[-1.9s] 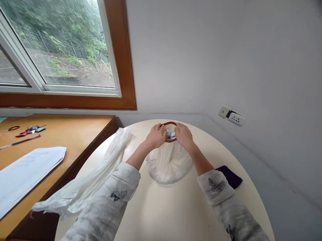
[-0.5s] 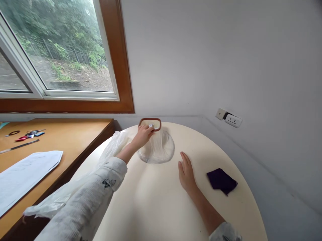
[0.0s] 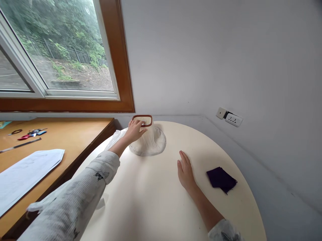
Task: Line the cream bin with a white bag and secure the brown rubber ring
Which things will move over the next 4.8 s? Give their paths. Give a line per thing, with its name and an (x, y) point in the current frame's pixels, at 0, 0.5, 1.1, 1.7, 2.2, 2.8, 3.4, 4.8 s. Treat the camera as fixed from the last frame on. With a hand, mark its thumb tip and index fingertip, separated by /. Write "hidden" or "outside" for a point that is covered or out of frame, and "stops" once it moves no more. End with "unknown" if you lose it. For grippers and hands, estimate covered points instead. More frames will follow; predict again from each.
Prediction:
left hand: (147, 128)/(146, 123) (146, 197)/(151, 175) (151, 196)/(156, 174) (151, 196)/(156, 175) unknown
right hand: (179, 161)/(179, 151) (169, 186)/(168, 167) (170, 193)/(167, 174) unknown

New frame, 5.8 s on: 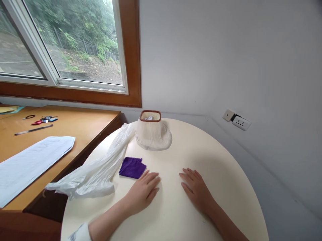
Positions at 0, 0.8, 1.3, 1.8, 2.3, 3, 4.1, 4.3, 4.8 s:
purple cloth: (132, 167) (134, 164) (135, 168) (134, 176) (134, 174) (132, 169) (126, 170) stops
left hand: (157, 189)/(163, 180) (143, 170)/(144, 161) (139, 172)/(143, 167) (136, 175)/(140, 176) (138, 176)/(142, 176) (133, 174)/(139, 173) (142, 172)/(145, 166) (141, 172)/(144, 166) (144, 170)/(143, 165)
right hand: (184, 183)/(180, 175) (185, 180)/(179, 173) (177, 183)/(171, 175) (176, 183)/(170, 174) (175, 181)/(171, 173) (178, 179)/(173, 173) (163, 140)/(162, 131) (155, 128)/(157, 118) (156, 129)/(157, 128)

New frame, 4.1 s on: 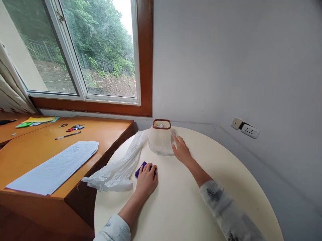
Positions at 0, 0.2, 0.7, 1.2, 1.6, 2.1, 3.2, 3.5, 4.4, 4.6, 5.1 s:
cream plastic bin: (162, 137) (161, 136) (164, 140) (180, 167) (182, 182) (177, 181) (177, 178) (177, 178) (176, 180) (178, 180) (180, 178)
brown rubber ring: (162, 124) (162, 124) (164, 128) (180, 150) (183, 165) (178, 163) (179, 159) (179, 158) (184, 148) (202, 134) (208, 147)
white bag with crumpled paper: (163, 142) (163, 142) (166, 146) (183, 177) (186, 196) (184, 196) (184, 195) stops
left hand: (156, 172)/(158, 167) (155, 172)/(157, 167) (158, 170)/(156, 166) (162, 171)/(157, 156) (177, 193)/(159, 156) (177, 191)/(160, 157) (176, 189)/(160, 158) (175, 190)/(162, 159) (175, 191)/(163, 159) (175, 191)/(160, 158) (176, 189)/(160, 158)
right hand: (174, 144)/(173, 137) (166, 134)/(168, 125) (167, 135)/(168, 134) (190, 162)/(190, 162) (199, 184)/(197, 178) (186, 183)/(185, 181) (185, 170)/(187, 178) (185, 170)/(189, 179) (189, 164)/(188, 170) (202, 148)/(199, 147) (206, 155)/(202, 155)

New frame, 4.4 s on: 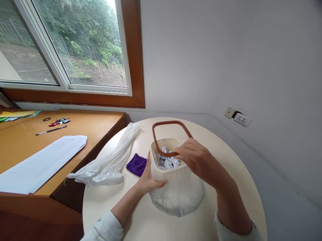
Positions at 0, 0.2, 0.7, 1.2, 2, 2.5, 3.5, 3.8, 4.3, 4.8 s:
brown rubber ring: hidden (194, 123) (202, 137) (198, 143) (210, 157) (213, 162) (221, 173) stops
white bag with crumpled paper: (176, 185) (176, 184) (177, 183) (177, 182) (174, 181) (172, 178) (171, 174) (171, 164) (172, 148) (170, 137)
left hand: (166, 182)/(154, 151) (166, 182)/(151, 150) (167, 180)/(151, 150) (167, 180)/(152, 149) (163, 175)/(152, 151) (147, 164)/(149, 151) unknown
right hand: (179, 155)/(178, 162) (194, 138)/(191, 138) (198, 145)/(195, 145) (196, 150)/(193, 149) (211, 167)/(207, 164) (215, 172)/(210, 168) (195, 161)/(191, 157) (199, 145)/(196, 140) (227, 135)/(226, 128) (238, 125)/(234, 121)

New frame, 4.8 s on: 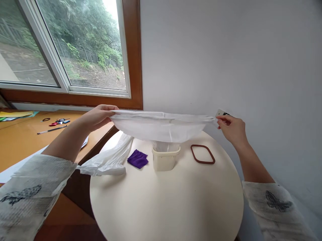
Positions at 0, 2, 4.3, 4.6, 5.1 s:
cream plastic bin: (165, 157) (165, 157) (164, 133) stops
white bag with crumpled paper: (165, 129) (165, 106) (133, 148) (140, 159) (140, 176)
left hand: (118, 115)/(119, 114) (169, 127)/(162, 104) (129, 131)/(132, 118) (139, 148)/(147, 134) (153, 158)/(157, 154)
right hand: (219, 122)/(216, 118) (164, 86)/(168, 86) (168, 134)/(168, 127) (159, 157)/(163, 123) (170, 153)/(169, 157)

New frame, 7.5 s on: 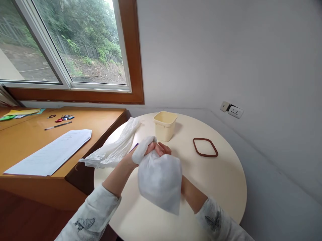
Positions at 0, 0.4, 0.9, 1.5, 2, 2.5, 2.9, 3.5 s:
white bag with crumpled paper: (157, 175) (155, 173) (167, 161) (167, 156) (163, 155) (163, 155) (159, 152) (159, 149)
left hand: (153, 146)/(158, 155) (158, 162)/(162, 155) (168, 154)/(166, 150) (168, 152)/(167, 144) (159, 143)/(161, 141) (163, 146)/(161, 140) (160, 144)/(160, 144) (159, 144)/(161, 143)
right hand: (150, 162)/(149, 151) (167, 158)/(160, 156) (170, 148)/(168, 145) (175, 144)/(173, 143) (170, 151)/(163, 141) (171, 149)/(165, 149) (162, 154)/(158, 150) (163, 154)/(160, 153)

